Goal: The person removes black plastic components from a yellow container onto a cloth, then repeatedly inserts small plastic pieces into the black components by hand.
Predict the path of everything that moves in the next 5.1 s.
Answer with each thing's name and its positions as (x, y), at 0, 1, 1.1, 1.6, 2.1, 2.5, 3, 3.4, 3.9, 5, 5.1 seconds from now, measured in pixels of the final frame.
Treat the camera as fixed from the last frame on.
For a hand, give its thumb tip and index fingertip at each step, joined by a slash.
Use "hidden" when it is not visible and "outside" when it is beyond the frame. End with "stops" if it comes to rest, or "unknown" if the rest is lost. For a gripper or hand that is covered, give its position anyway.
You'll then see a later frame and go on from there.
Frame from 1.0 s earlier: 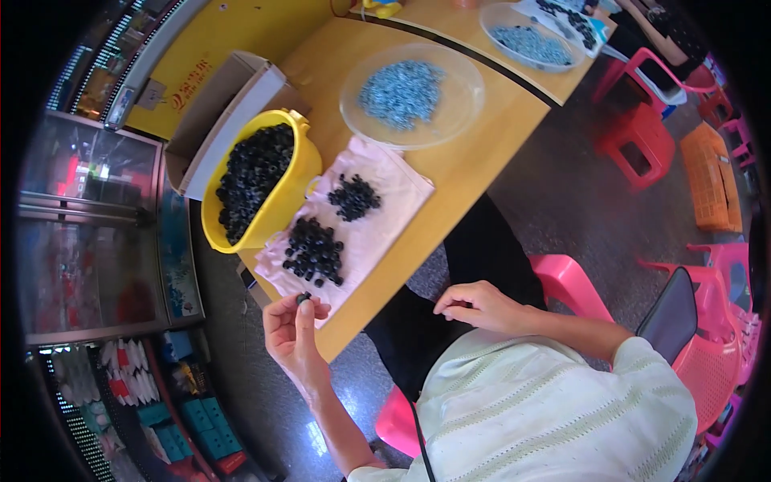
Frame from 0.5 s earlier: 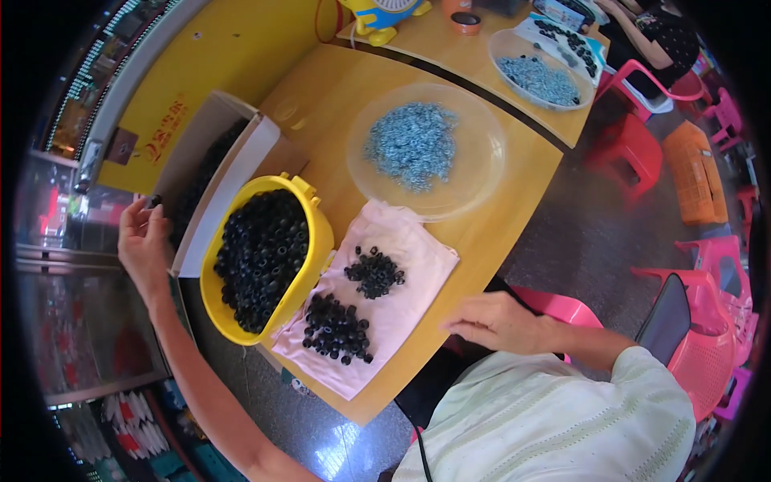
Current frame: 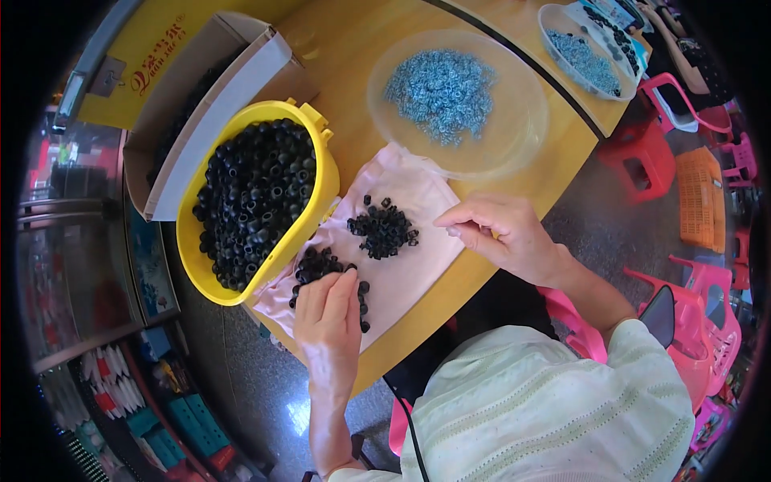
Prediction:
black round plastic component: hidden (404, 294) (406, 295) (414, 305) (417, 314) (413, 306) (425, 297) (425, 295) (421, 294) (422, 308) (421, 309)
tiny bluish spring: hidden hidden hidden (429, 294) (419, 313) hidden hidden hidden hidden hidden hidden
small black plastic insert: hidden hidden hidden hidden hidden hidden hidden (411, 248) (417, 248) (425, 302) (424, 302)
left hand: (351, 289)/(349, 273) (404, 302)/(396, 285) (403, 303)/(399, 285) (412, 314)/(404, 291) (424, 320)/(413, 303) (419, 314)/(409, 301) (425, 303)/(417, 292) (427, 303)/(417, 291) (421, 302)/(412, 287) (426, 321)/(410, 305) (425, 321)/(409, 306)
right hand: (462, 227)/(448, 221) (489, 155)/(492, 149) (490, 153)/(491, 147) (442, 298)/(434, 290) (434, 315)/(424, 306) (438, 317)/(421, 304) (428, 244)/(424, 238) (425, 250)/(422, 242) (429, 253)/(426, 244) (436, 307)/(431, 301) (436, 307)/(432, 300)

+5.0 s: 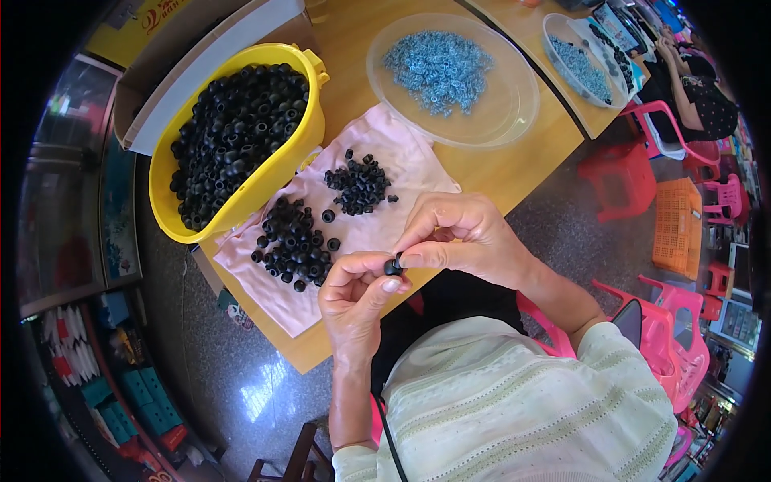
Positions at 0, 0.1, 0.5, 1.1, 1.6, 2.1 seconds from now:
black round plastic component: (393, 268) (392, 268) (390, 262) (398, 264) (404, 250) (130, 52)
left hand: (396, 281)/(381, 263) (396, 282)/(380, 264) (396, 276)/(381, 261) (393, 278)/(383, 264) (403, 262)/(391, 251) (123, 61)/(115, 53)
right hand: (410, 262)/(406, 255) (410, 263)/(406, 255) (407, 264)/(404, 252) (416, 270)/(408, 246) (426, 267)/(427, 251) (365, 22)/(362, 1)

